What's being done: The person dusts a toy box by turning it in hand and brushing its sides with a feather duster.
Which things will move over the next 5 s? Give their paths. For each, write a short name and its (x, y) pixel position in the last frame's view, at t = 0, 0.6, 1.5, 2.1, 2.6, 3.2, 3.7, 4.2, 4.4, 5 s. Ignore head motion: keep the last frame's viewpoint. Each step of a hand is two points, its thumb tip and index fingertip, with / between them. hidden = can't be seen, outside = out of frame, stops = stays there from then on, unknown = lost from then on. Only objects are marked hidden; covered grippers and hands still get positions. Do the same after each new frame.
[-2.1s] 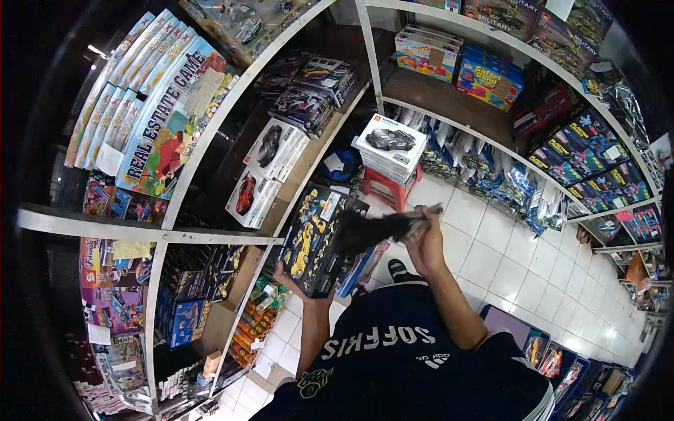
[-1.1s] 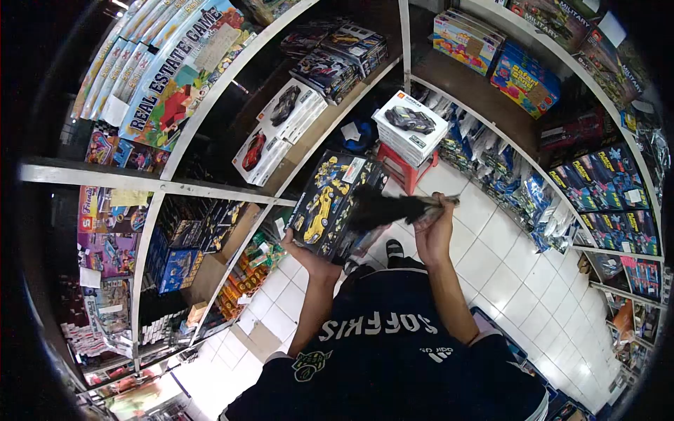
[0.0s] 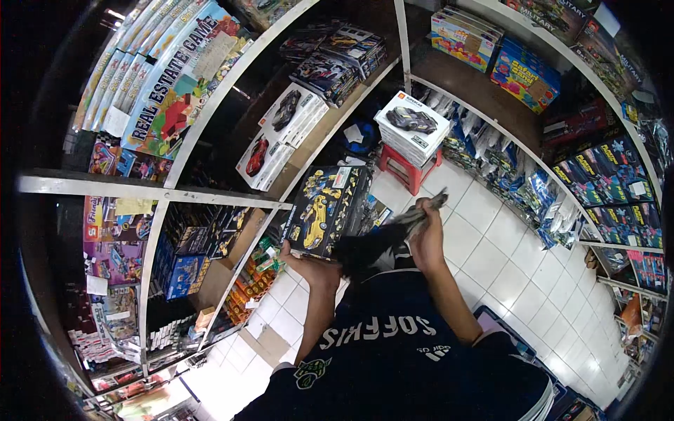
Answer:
black toy box with yellow robot and car: (327, 212) (325, 223) (270, 249) (252, 279) (263, 296) (264, 304) (270, 303) stops
black feather duster: (388, 238) (401, 214) (328, 270) (310, 282) (264, 289) (262, 285) (255, 306) (279, 320) (273, 310) (277, 327)
left hand: (282, 240)/(307, 216) (279, 249)/(304, 223) (236, 268)/(257, 247) (220, 286)/(237, 270) (230, 286)/(247, 275) (229, 286)/(243, 275) (235, 288)/(246, 277) (233, 288)/(246, 280) (234, 286)/(247, 277) (236, 294)/(246, 286)
right hand: (428, 202)/(419, 206) (440, 201)/(430, 204) (366, 251)/(357, 258) (348, 287)/(340, 290) (290, 295)/(284, 293) (292, 296)/(286, 293) (280, 317)/(274, 316) (298, 314)/(299, 313) (298, 315)/(295, 314) (298, 321)/(297, 318)

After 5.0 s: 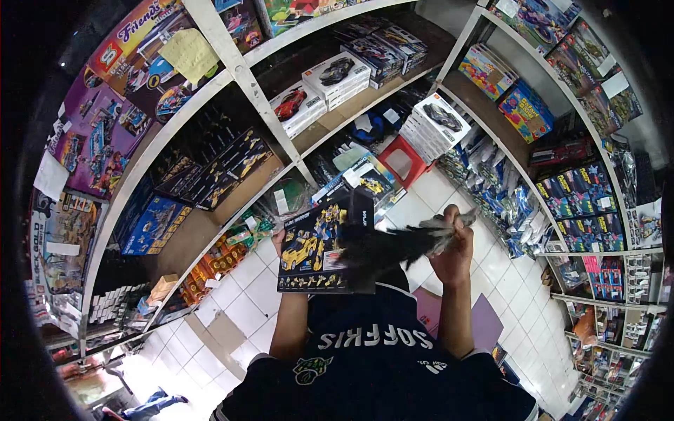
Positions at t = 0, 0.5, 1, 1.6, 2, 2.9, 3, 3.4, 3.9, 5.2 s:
black toy box with yellow robot and car: (326, 248) (327, 247) (329, 248) (352, 233) (380, 208) (415, 177) (410, 179) (371, 192) (359, 202) (350, 200)
black feather duster: (404, 244) (403, 238) (407, 222) (415, 219) (414, 218) (462, 185) (460, 188) (457, 140) (535, 114) (397, 180)
left hand: (276, 229)/(296, 219) (279, 232)/(307, 218) (281, 231)/(305, 217) (297, 217)/(327, 207) (350, 194)/(360, 196) (412, 160)/(402, 160) (407, 162)/(397, 162) (353, 178)/(342, 182) (337, 193)/(331, 195) (343, 190)/(337, 187)
right hand: (460, 218)/(450, 220) (458, 223)/(445, 217) (456, 217)/(446, 222) (470, 208)/(458, 209) (457, 188)/(448, 197) (488, 161)/(482, 167) (481, 158)/(476, 166) (440, 130)/(448, 140) (526, 147)/(492, 145) (415, 129)/(415, 150)

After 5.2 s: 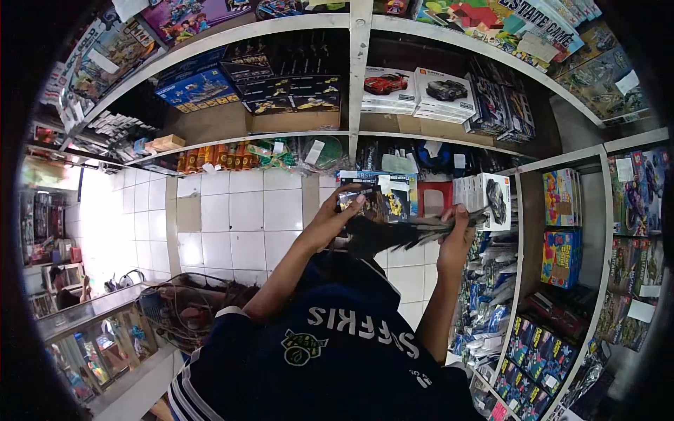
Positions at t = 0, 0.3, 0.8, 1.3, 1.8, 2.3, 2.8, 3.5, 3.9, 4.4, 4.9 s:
black toy box with yellow robot and car: (361, 210) (358, 205) (278, 215) (213, 232) (254, 197) (310, 210) (333, 227) (331, 219) (307, 206) (282, 206) (283, 215)
black feather duster: (411, 232) (403, 233) (334, 204) (245, 208) (292, 213) (378, 202) (376, 216) (391, 221) (380, 245) (370, 242) (356, 240)
left hand: (362, 199)/(361, 189) (340, 190)/(349, 190) (264, 200)/(275, 184) (203, 227)/(209, 208) (240, 191)/(246, 171) (298, 195)/(310, 176) (314, 206)/(326, 192) (293, 168)/(315, 181) (256, 163)/(280, 164) (230, 172)/(249, 169) (241, 174)/(260, 173)
right hand: (463, 205)/(448, 221) (454, 210)/(442, 224) (379, 158)/(375, 174) (242, 149)/(258, 166) (325, 164)/(326, 182) (431, 230)/(415, 227) (438, 231)/(420, 233) (449, 252)/(433, 254) (448, 252)/(434, 253) (433, 234)/(419, 234) (418, 226)/(403, 233)

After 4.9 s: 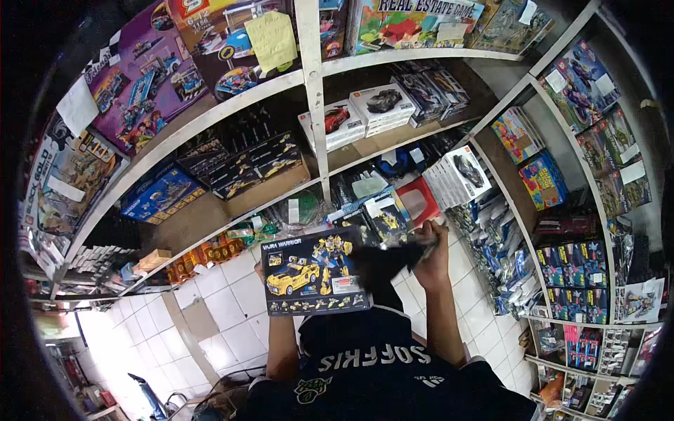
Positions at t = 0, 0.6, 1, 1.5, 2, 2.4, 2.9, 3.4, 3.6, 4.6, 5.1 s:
black toy box with yellow robot and car: (316, 274) (313, 264) (311, 261) (310, 265) (314, 261) (316, 261) (328, 255) (346, 237) (356, 237) (402, 262) (390, 254)
black feather duster: (397, 258) (394, 252) (391, 247) (382, 231) (381, 224) (386, 223) (396, 213) (383, 247) (399, 242) (420, 272) (419, 251)
left hand: (259, 255)/(277, 247) (264, 249)/(283, 242) (263, 250)/(281, 243) (261, 252)/(279, 245) (267, 249)/(286, 241) (269, 250)/(289, 240) (286, 265)/(303, 248) (344, 276)/(341, 248) (356, 276)/(346, 242) (380, 300)/(388, 264) (379, 285)/(379, 245)
right hand: (438, 220)/(430, 231) (438, 221)/(429, 230) (427, 220)/(419, 225) (419, 223)/(410, 232) (424, 221)/(410, 224) (427, 227)/(418, 237) (443, 226)/(434, 230) (429, 228)/(418, 237) (443, 234)/(430, 244) (459, 261)/(452, 266) (452, 255)/(445, 256)

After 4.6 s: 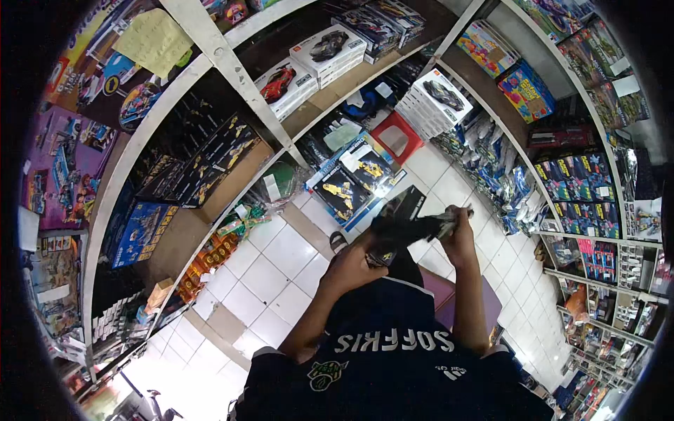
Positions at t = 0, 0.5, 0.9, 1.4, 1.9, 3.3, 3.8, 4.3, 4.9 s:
black toy box with yellow robot and car: (394, 224) (377, 221) (377, 209) (413, 179) (472, 144) (497, 212) (491, 213) (493, 210) (494, 208)
black feather duster: (417, 228) (410, 205) (416, 215) (449, 165) (479, 162) (511, 181) (498, 178) (502, 176) (505, 176)
left hand: (380, 272)/(379, 229) (374, 260)/(362, 213) (375, 251)/(365, 202) (412, 222)/(403, 173) (469, 185)/(468, 149) (629, 212)/(626, 210) (620, 216)/(613, 213) (612, 226)/(605, 222) (611, 228)/(603, 226)
right hand: (459, 207)/(451, 214) (448, 201)/(441, 205) (453, 192)/(446, 202) (483, 171)/(475, 177) (513, 153)/(502, 160) (529, 193)/(519, 188) (522, 191)/(509, 185) (527, 191)/(514, 185) (527, 187)/(514, 181)

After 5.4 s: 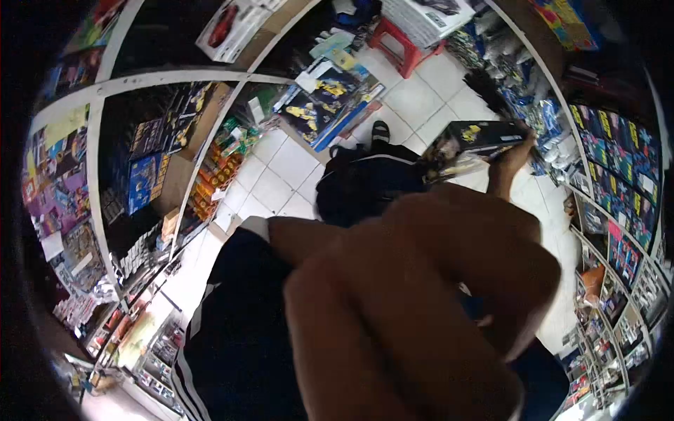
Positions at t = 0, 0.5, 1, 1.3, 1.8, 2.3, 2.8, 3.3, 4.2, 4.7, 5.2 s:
black toy box with yellow robot and car: (473, 146) (483, 133) (438, 94) (409, 97) (364, 119) (257, 162) (218, 189) (211, 204) (212, 196) (213, 181) (209, 193)
black feather duster: (500, 106) (533, 105) (525, 36) (450, 79) (415, 105) (373, 133) (294, 170) (277, 211) (258, 194) (278, 202) (280, 210)
left hand: outside/(481, 374) (461, 165)/(444, 87) (415, 109)/(395, 75) (393, 113)/(380, 91) (347, 141)/(334, 107) (247, 184)/(226, 146) (190, 202)/(179, 184) (175, 213)/(186, 196) (178, 206)/(188, 192) (177, 189)/(189, 172) (173, 194)/(189, 178)
right hand: (531, 132)/(515, 123) (554, 138)/(540, 120) (577, 92)/(550, 72) (521, 69)/(488, 73) (502, 102)/(468, 108) (455, 155)/(427, 153) (355, 167)/(340, 170) (303, 168)/(295, 177) (297, 171)/(287, 184) (326, 183)/(314, 192) (322, 184)/(313, 193)

